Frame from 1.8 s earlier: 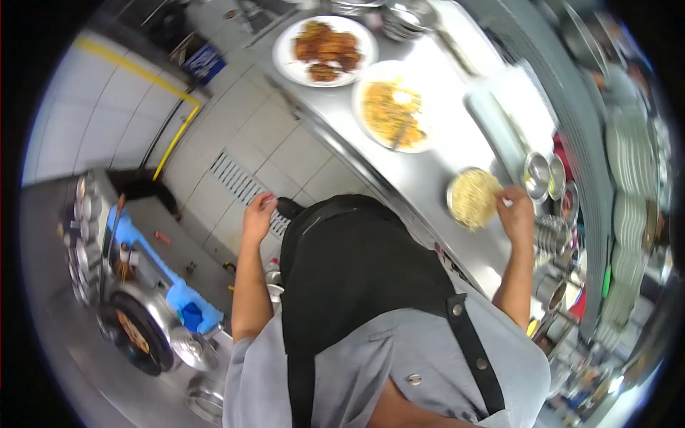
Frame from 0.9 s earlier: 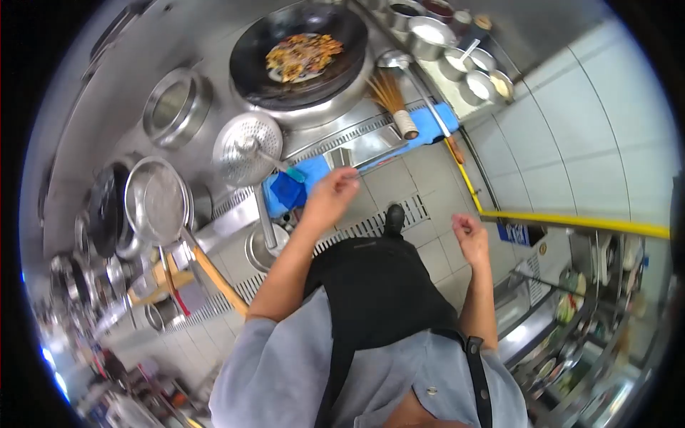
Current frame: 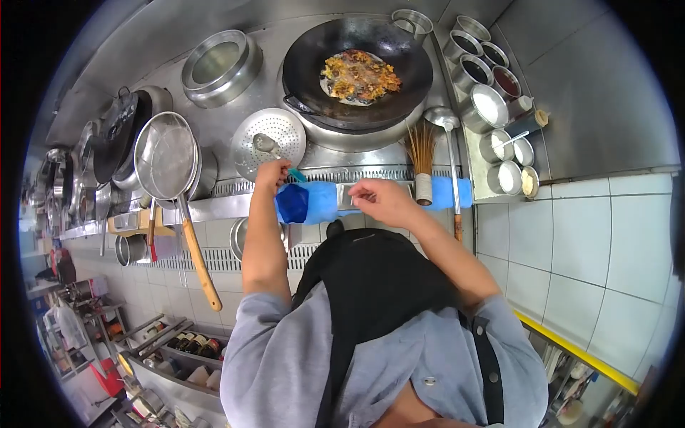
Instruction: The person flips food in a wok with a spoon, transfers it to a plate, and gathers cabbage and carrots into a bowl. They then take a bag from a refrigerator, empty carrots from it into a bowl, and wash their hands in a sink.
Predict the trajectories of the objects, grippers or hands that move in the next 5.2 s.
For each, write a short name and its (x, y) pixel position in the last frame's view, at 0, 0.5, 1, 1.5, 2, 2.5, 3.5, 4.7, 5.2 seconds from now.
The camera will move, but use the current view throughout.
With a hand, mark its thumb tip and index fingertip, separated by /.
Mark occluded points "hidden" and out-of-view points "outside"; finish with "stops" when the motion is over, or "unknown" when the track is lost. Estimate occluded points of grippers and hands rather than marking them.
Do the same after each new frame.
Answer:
slotted metal spoon with teal handle: (278, 156) (312, 128) (370, 58) (360, 58) (355, 49) (349, 47) (380, 42) (366, 57) (370, 66)
left hand: (286, 161)/(285, 165) (334, 166)/(341, 171) (374, 213)/(372, 212) unknown
right hand: (353, 201)/(350, 192) (356, 164)/(350, 144) (400, 57)/(392, 51) (383, 49)/(380, 44) (376, 42)/(370, 37) (376, 45)/(369, 38) (406, 42)/(400, 36) (392, 54)/(385, 49) (401, 68)/(390, 62)

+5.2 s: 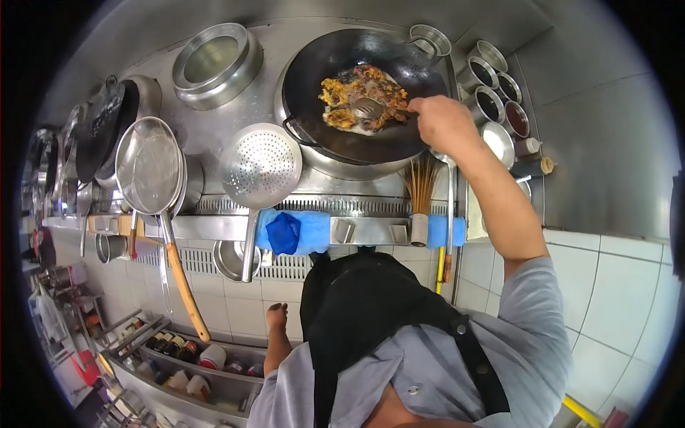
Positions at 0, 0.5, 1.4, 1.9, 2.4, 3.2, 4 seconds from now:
slotted metal spoon with teal handle: (393, 109) (436, 111) (442, 108) (414, 97) (395, 83) (383, 80) (416, 102)
left hand: (285, 299)/(281, 298) (269, 285)/(268, 284) (285, 296)/(281, 294) (290, 299)/(286, 297) (294, 304)/(288, 302) (291, 299)/(286, 298) (284, 290)/(281, 288)
right hand: (427, 116)/(414, 104) (458, 127)/(450, 117) (467, 114)/(459, 103) (436, 101)/(432, 100) (412, 93)/(410, 88) (392, 81)/(394, 83) (438, 102)/(439, 101)

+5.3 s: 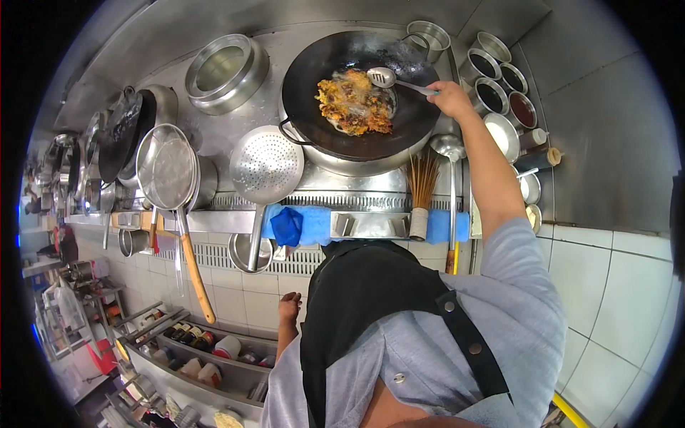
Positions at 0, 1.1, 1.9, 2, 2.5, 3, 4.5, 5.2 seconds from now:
slotted metal spoon with teal handle: (407, 85) (409, 87) (394, 79) (390, 75) (356, 76) (356, 82) (401, 103) (424, 106)
left hand: (297, 290)/(293, 289) (297, 301)/(293, 300) (297, 287)/(294, 286) (298, 293)/(295, 292) (295, 286)/(293, 286) (294, 293)/(291, 291) (287, 144)/(282, 134) (286, 149)/(280, 134)
right hand: (429, 95)/(426, 85) (437, 92)/(430, 86) (426, 88)/(416, 77) (421, 85)/(411, 74) (391, 80)/(380, 71) (392, 85)/(381, 77) (441, 123)/(432, 114) (451, 116)/(446, 103)

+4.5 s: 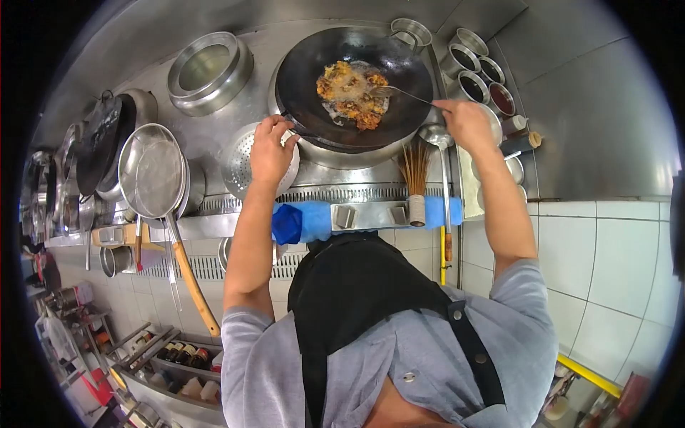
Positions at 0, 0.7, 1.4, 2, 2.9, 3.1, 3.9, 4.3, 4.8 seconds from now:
slotted metal spoon with teal handle: (405, 93) (423, 96) (399, 94) (414, 88) (400, 87) (391, 83) (377, 67) (387, 67) (385, 68)
left hand: (293, 134)/(288, 123) (292, 139)/(287, 124) (308, 237)/(296, 223) (324, 232)/(312, 216) (309, 238)/(297, 222) (307, 240)/(295, 226) (300, 166)/(289, 149) (298, 133)/(294, 125) (306, 139)/(302, 133)
right hand: (443, 111)/(433, 102) (450, 104)/(442, 93) (435, 106)/(428, 98) (437, 90)/(427, 80) (427, 79)/(421, 76) (418, 81)/(413, 77) (410, 77)/(398, 66) (416, 75)/(406, 63) (406, 71)/(401, 63)

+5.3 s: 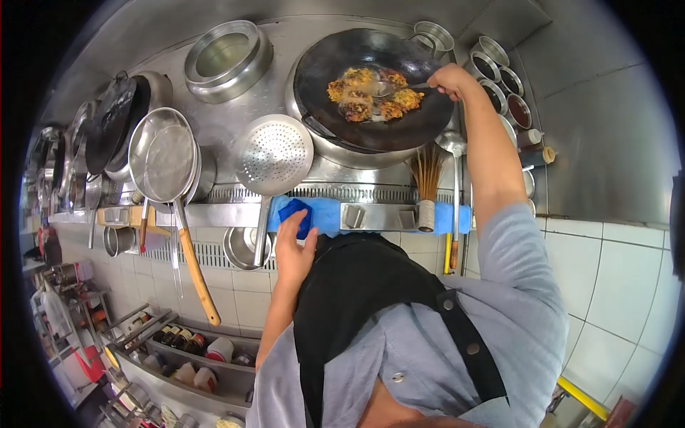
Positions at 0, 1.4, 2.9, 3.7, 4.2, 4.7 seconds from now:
slotted metal spoon with teal handle: (406, 88) (421, 66) (439, 116) (372, 87) (391, 85) (419, 78)
left hand: (312, 226)/(302, 209) (330, 248)/(324, 236) unknown
right hand: (429, 80)/(429, 84) (444, 82)/(434, 67) (483, 128)/(472, 119) (411, 93)/(390, 90) (434, 99)/(422, 91) (453, 95)/(445, 87)

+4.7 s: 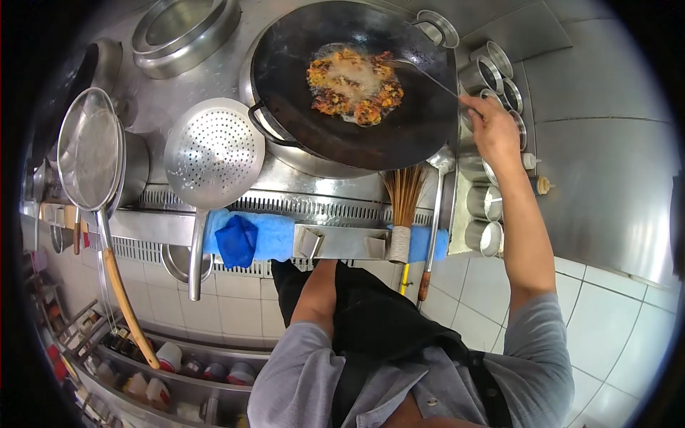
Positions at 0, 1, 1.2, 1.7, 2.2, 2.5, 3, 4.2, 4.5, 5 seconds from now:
slotted metal spoon with teal handle: (428, 76) (413, 87) (278, 178) (239, 198) stops
black wok with two loop handles: (355, 85) (355, 85) (355, 85) (361, 86) (363, 86) (371, 83) (382, 92) stops
right hand: (472, 108)/(463, 95) (441, 169)/(444, 149) (329, 228)/(327, 206) (280, 262)/(289, 237) (351, 314)/(353, 307) (351, 318)/(350, 312) (352, 287)/(355, 282) (355, 233)/(352, 230) (355, 234)/(353, 232) (345, 236)/(347, 233)

